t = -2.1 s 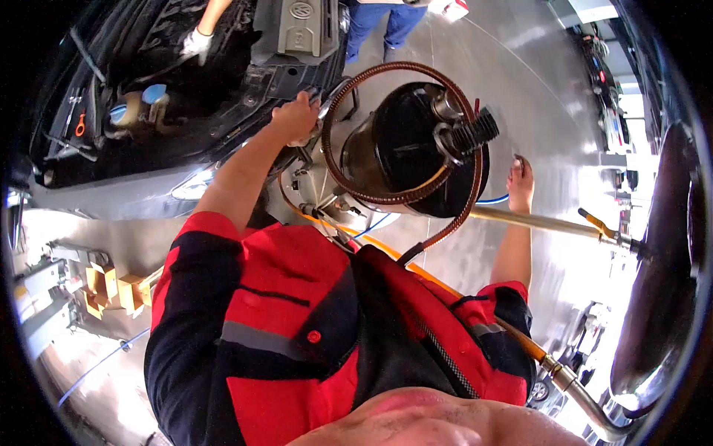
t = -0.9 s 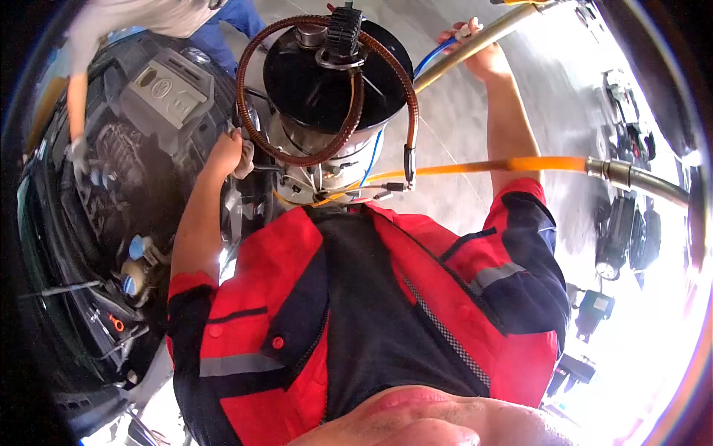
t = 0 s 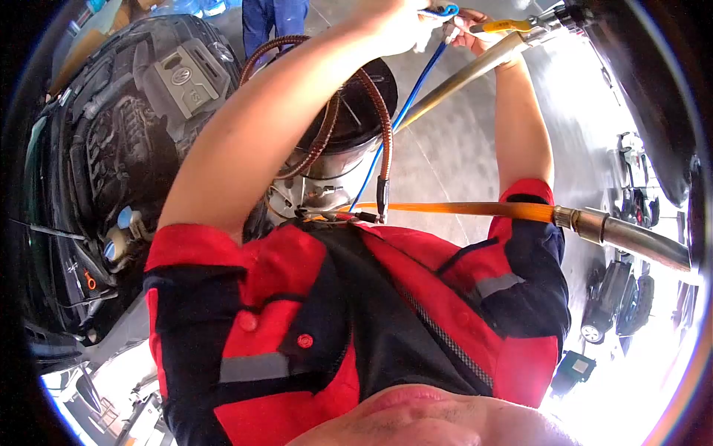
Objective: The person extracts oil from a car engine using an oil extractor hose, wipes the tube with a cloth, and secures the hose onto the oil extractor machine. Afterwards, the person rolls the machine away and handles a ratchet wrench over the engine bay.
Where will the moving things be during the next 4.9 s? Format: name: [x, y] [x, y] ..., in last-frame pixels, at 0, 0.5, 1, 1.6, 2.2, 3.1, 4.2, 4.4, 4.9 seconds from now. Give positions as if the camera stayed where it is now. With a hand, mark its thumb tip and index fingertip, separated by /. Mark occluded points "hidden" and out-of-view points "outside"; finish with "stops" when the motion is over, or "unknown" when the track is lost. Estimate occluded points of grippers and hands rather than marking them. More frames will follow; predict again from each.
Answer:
wheeled oil extractor machine: [340, 139] [340, 139] [340, 139] [340, 139] [314, 149] [314, 150] [312, 164] [323, 160] [345, 183]
blue air hose: [421, 78] [396, 97] [402, 164] [422, 220] [446, 275] [390, 258] [338, 349] [328, 346] [273, 346]
crumpled white cloth: [423, 36] [436, 66] [477, 117] [164, 50] [245, 149] [251, 160] [256, 159] [264, 152] [284, 130]
left hand: [433, 13]/[433, 22] [435, 32]/[433, 47] [482, 108]/[474, 92] [128, 57]/[132, 49] [239, 128]/[241, 131] [247, 142]/[248, 139] [256, 148]/[261, 150] [264, 140]/[270, 147] [291, 120]/[293, 123]
right hand: [462, 19]/[446, 18] [475, 26]/[459, 26] [426, 149]/[416, 142] [472, 228]/[474, 225] [474, 309]/[475, 303] [439, 231]/[414, 220] [256, 332]/[262, 326] [249, 338]/[254, 333] [232, 351]/[238, 348]

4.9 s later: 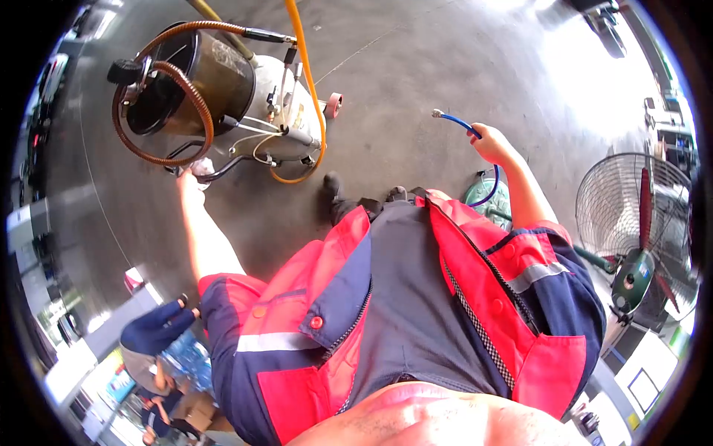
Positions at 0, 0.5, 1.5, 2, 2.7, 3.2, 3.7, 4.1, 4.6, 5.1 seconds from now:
blue air hose: [477, 136] [486, 168] [464, 265] [445, 236] [454, 224] [515, 287] stops
crumpled white cloth: [203, 169] [198, 166] [191, 177] [263, 162] [338, 89] [449, 114] [438, 248] [459, 290] [479, 333] [520, 395]
left hand: [189, 164]/[194, 164] [187, 162]/[191, 159] [189, 171]/[192, 171] [269, 159]/[261, 155] [351, 93]/[348, 84] [453, 124]/[452, 117] [439, 254]/[449, 252] [452, 217]/[461, 206] [479, 339]/[486, 332] [519, 386]/[517, 399]
right hand: [477, 140]/[469, 135] [493, 184]/[489, 175] [469, 261]/[467, 263] [449, 233]/[445, 235] [449, 245]/[447, 246] [325, 285]/[322, 287] [300, 295]/[300, 297] [322, 340]/[320, 338] [312, 326]/[309, 322] [369, 330]/[365, 327]

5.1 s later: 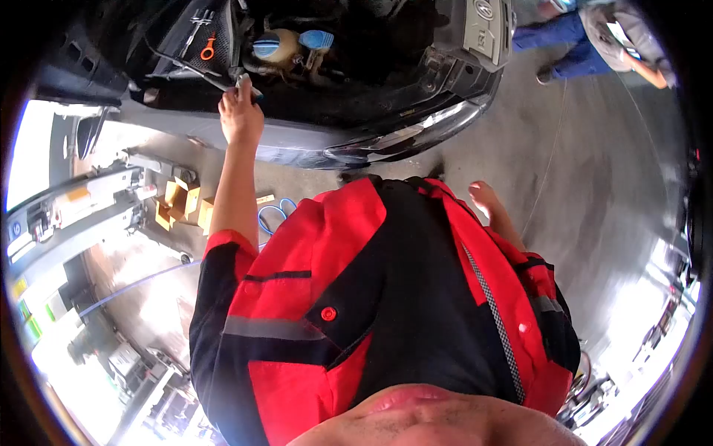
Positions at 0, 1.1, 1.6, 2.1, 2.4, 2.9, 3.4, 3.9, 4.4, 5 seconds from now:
crumpled white cloth: [247, 89] [267, 97] stops
left hand: [254, 105]/[249, 81] [291, 121]/[281, 113] [286, 106]/[277, 97] [283, 99]/[272, 86] [276, 90]/[266, 82] stops
right hand: [471, 188]/[472, 185] [462, 129]/[464, 131] [458, 138]/[460, 136] [447, 149]/[450, 147] [418, 93]/[420, 93] [406, 110]/[408, 85] stops

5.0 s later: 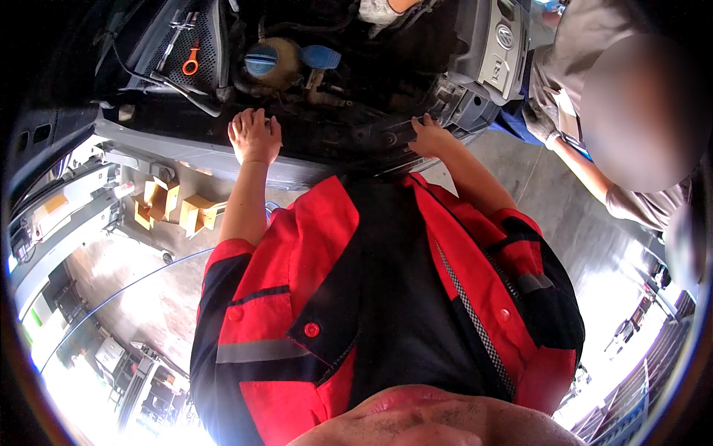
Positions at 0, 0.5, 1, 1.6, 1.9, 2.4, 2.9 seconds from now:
ratchet wrench with oil filter claw: [162, 79] [162, 79] [163, 78] [183, 69] [251, 127] [346, 132] [392, 134]
left hand: [272, 119]/[261, 111] [265, 116]/[253, 105] [204, 85]/[191, 103] [196, 77]/[202, 78] [269, 154]/[281, 153] [325, 185]/[326, 158] [308, 209]/[319, 121]
right hand: [410, 146]/[415, 116] [411, 140]/[415, 118] [422, 175]/[427, 165] [428, 186]/[433, 176] [361, 138]/[370, 133] [365, 53]/[321, 90] [408, 93]/[407, 76]

